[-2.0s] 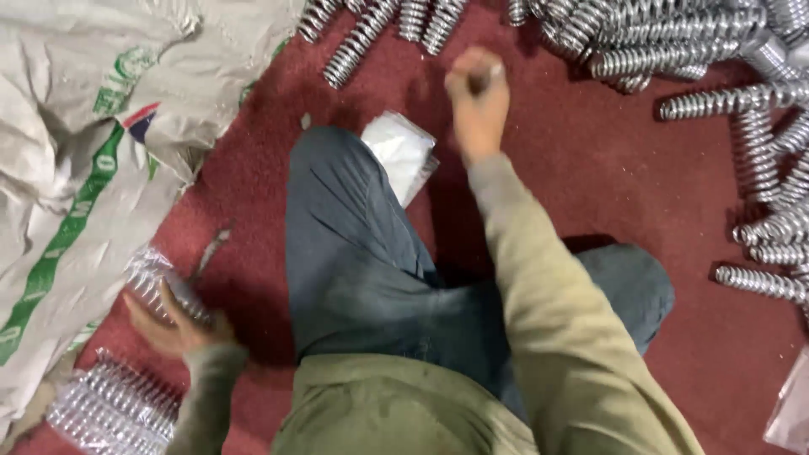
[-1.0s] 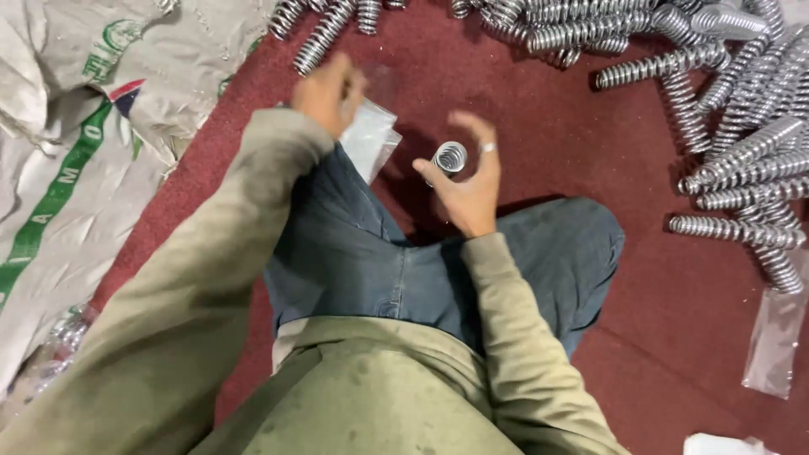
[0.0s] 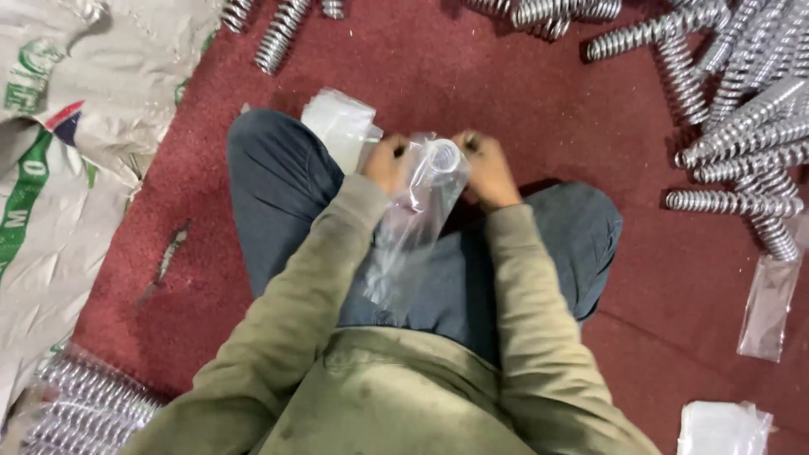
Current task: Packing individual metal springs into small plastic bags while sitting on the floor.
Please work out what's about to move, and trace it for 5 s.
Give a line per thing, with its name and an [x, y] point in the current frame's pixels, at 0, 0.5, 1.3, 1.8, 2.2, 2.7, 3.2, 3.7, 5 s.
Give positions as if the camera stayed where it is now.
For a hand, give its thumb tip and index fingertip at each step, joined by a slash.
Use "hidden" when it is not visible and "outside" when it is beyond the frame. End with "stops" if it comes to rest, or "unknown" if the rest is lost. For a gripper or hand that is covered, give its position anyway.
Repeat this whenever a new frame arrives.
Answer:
chrome coil spring: [436, 162] [428, 169] [415, 203] [130, 263] [116, 300] [97, 350] stops
clear plastic bag: [415, 221] [424, 153] [418, 201] [131, 263] [116, 300] [97, 350] stops
chrome coil spring: [282, 33] [282, 33] [282, 33] [282, 33] [285, 28] [480, 137] [447, 151] stops
clear plastic bag: hidden hidden hidden hidden hidden hidden hidden [409, 116] [426, 277]
left hand: [416, 147]/[415, 150] [428, 185]/[410, 152] [477, 253]/[468, 174] [189, 277]/[97, 270] [299, 62]/[258, 23] [309, 121]/[302, 115] [325, 135]/[299, 103] [396, 139]/[367, 121] [420, 218]/[432, 236]
right hand: [446, 143]/[447, 155] [438, 193]/[430, 170] [433, 203]/[446, 157] [340, 269]/[304, 228] [400, 208]/[395, 178] [445, 124]/[465, 120] [415, 151]/[455, 114] [398, 186]/[447, 96] [467, 215]/[462, 230]

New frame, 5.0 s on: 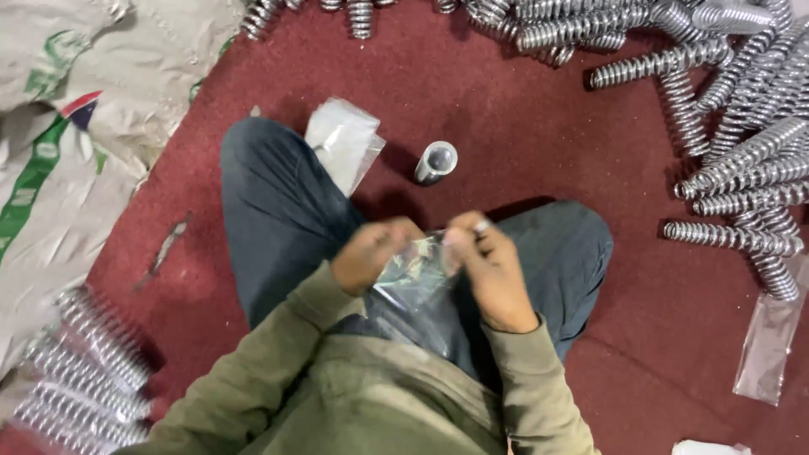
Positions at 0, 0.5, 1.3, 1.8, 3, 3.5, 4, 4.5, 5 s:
chrome coil spring: [436, 162] [436, 162] [416, 203] [424, 214] [136, 328] stops
clear plastic bag: [417, 288] [422, 170] [422, 196] [429, 214] [136, 328] stops
chrome coil spring: [360, 18] [360, 18] [360, 18] [360, 18] [407, 122] [427, 169] stops
clear plastic bag: hidden hidden hidden hidden hidden [352, 134] [399, 302] [355, 331] [388, 235]
left hand: [410, 226]/[421, 245] [415, 182]/[406, 153] [412, 235]/[409, 192] [427, 268]/[398, 202] [308, 127]/[316, 125] [348, 112]/[348, 101] [396, 252]/[420, 249] [335, 254]/[361, 263] [338, 221]/[351, 244]
right hand: [454, 226]/[448, 240] [454, 167]/[450, 164] [428, 221]/[418, 219] [447, 230]/[432, 205] [422, 166]/[444, 121] [392, 175]/[413, 149] [434, 240]/[433, 236] [353, 304]/[348, 311] [456, 262]/[445, 211]

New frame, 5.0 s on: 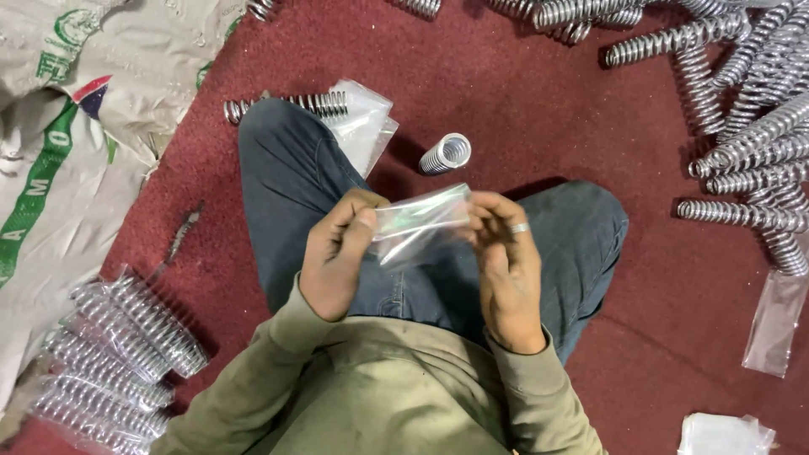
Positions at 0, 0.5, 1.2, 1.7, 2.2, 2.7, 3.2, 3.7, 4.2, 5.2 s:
chrome coil spring: [446, 154] [446, 154] [446, 154] [446, 154] [446, 154] [446, 178] [431, 198] [375, 170] [147, 267] hidden
clear plastic bag: [421, 224] [430, 218] [433, 228] [420, 289] [453, 193] [444, 176] [438, 198] [389, 178] [154, 271] hidden
chrome coil spring: [286, 106] [286, 106] [286, 106] [286, 106] [286, 106] [286, 106] [286, 106] [286, 106] [282, 101] [447, 154]
left hand: [369, 210]/[382, 233] [380, 218]/[341, 187] [404, 246]/[440, 203] [436, 251]/[439, 242] [426, 139]/[421, 147] [435, 182]/[435, 140] [464, 191]/[470, 167] [376, 210]/[358, 187] [200, 295]/[139, 268] [135, 412]/[128, 375]
right hand: [496, 250]/[476, 198] [444, 246]/[480, 191] [453, 274]/[457, 204] [483, 215]/[477, 227] [457, 139]/[456, 146] [437, 180]/[449, 155] [428, 223]/[418, 218] [424, 226]/[408, 196] [347, 111]/[308, 85] [435, 156]/[453, 136]

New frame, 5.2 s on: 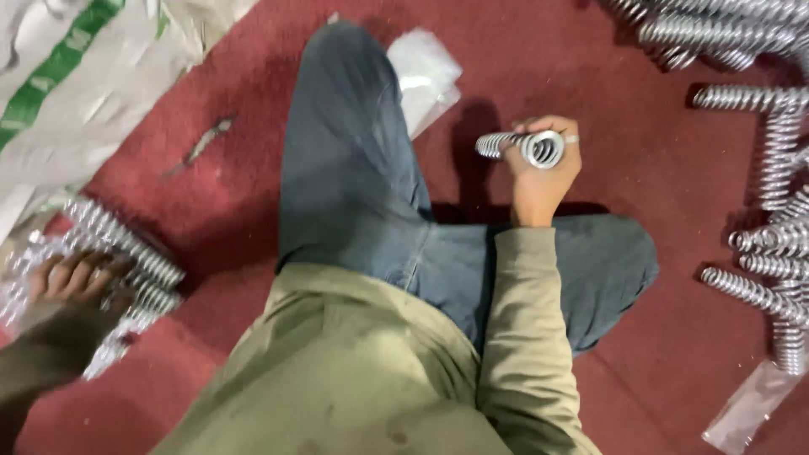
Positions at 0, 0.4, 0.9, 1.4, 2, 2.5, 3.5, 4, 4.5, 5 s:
chrome coil spring: [521, 148] [519, 146] [524, 133] [527, 136] [527, 136] [527, 136] [510, 154] [505, 189] [411, 160] [109, 233]
clear plastic bag: hidden hidden hidden [530, 118] [509, 260] [462, 244] [518, 140] [504, 189] [411, 162] [109, 233]
bunch of bagged springs: [95, 278] [85, 307] [71, 293] [71, 293] [71, 293] [71, 293] hidden hidden hidden hidden
left hand: [125, 298]/[126, 262] [153, 277]/[136, 263] [400, 73]/[400, 36] [493, 105]/[502, 102] [481, 228]/[513, 209] [475, 151]/[475, 204] [495, 171]/[496, 134] [522, 192]/[516, 180] [408, 190]/[379, 126] [174, 160]/[133, 151]
right hand: [503, 146]/[532, 131] [494, 140]/[522, 126] [496, 143]/[549, 107] [525, 170]/[616, 122] [603, 209]/[580, 215] [509, 204]/[500, 212] [485, 182]/[503, 158] [497, 210]/[487, 203] [415, 218]/[426, 161] outside

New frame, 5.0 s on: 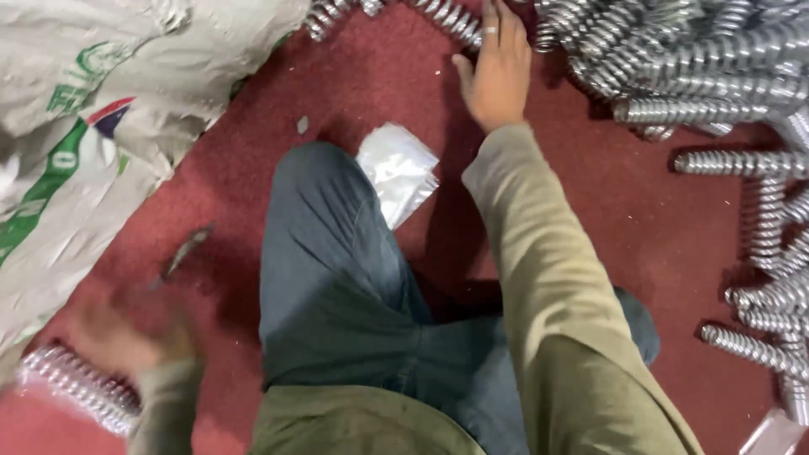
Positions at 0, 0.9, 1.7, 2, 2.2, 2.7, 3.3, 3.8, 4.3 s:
chrome coil spring: [453, 18] [519, 264] [519, 264] [519, 264] [519, 264] [511, 263] [524, 407] [351, 359] hidden
clear plastic bag: hidden [468, 259] [470, 372] [462, 352] [491, 274] [501, 227] [503, 319] [344, 283] hidden
left hand: [147, 288]/[103, 287] [489, 242]/[472, 231] [495, 334]/[499, 327] [498, 260]/[501, 265] [491, 209]/[485, 215] [483, 247]/[481, 208] [530, 315]/[521, 302] [380, 295]/[355, 230] [302, 156]/[300, 134]
right hand: [457, 59]/[487, 3] [493, 318]/[555, 253] [559, 345]/[539, 347] [542, 298]/[541, 303] [527, 226]/[526, 221] [481, 274]/[495, 247] [517, 353]/[516, 357] [367, 389]/[369, 337] [446, 305]/[447, 286]

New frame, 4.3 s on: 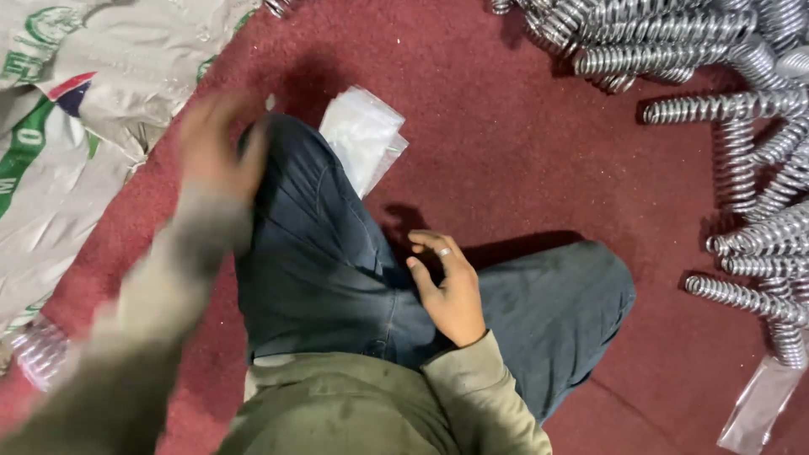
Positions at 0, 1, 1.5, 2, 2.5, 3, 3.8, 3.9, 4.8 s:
chrome coil spring: hidden [453, 181] [460, 198] [460, 198] [460, 198] [453, 219] [441, 304] [450, 298] hidden
clear plastic bag: hidden hidden [388, 84] [437, 334] [454, 230] [451, 207] [447, 278] [456, 274] hidden
left hand: [261, 125]/[258, 104] [332, 100]/[327, 80] [354, 77]/[377, 61] [433, 254]/[446, 248] [442, 167]/[437, 167] [447, 210]/[444, 175] [484, 338]/[488, 272] [473, 344]/[456, 259] unknown
right hand: [411, 258]/[411, 239] [425, 190]/[441, 177] [430, 204]/[502, 152] [483, 273]/[491, 276] [479, 181]/[485, 180] [436, 220]/[457, 192] [467, 283]/[478, 252] [474, 270]/[473, 259] [412, 266]/[409, 242]

